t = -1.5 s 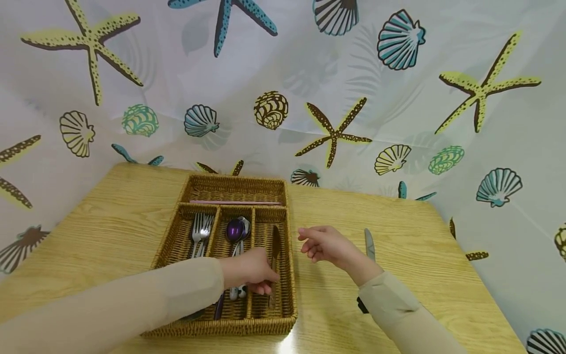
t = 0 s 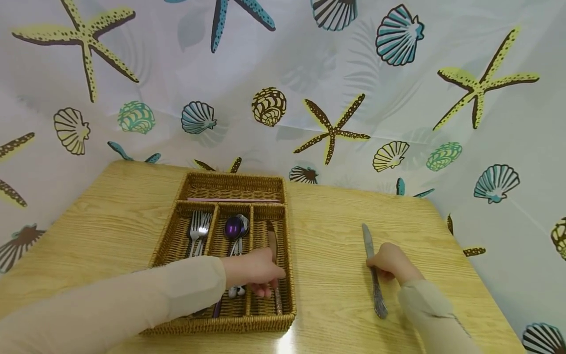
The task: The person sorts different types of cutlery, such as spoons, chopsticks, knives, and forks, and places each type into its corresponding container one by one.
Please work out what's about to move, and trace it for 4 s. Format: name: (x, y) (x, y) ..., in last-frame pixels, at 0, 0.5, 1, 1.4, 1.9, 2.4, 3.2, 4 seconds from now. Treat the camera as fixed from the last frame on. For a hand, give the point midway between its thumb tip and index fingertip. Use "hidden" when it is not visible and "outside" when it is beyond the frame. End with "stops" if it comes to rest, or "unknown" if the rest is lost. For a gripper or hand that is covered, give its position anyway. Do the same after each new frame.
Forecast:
silver table knife with ornate handle: (373, 270) (374, 268) (369, 265) (350, 258) (343, 253) (327, 252) (300, 251) hidden
left hand: (284, 266) (283, 270) (282, 268) (284, 269) (286, 270) (287, 270) (295, 266) unknown
right hand: (370, 262) (367, 259) (363, 254) (344, 247) (337, 242) (323, 239) (299, 235) unknown

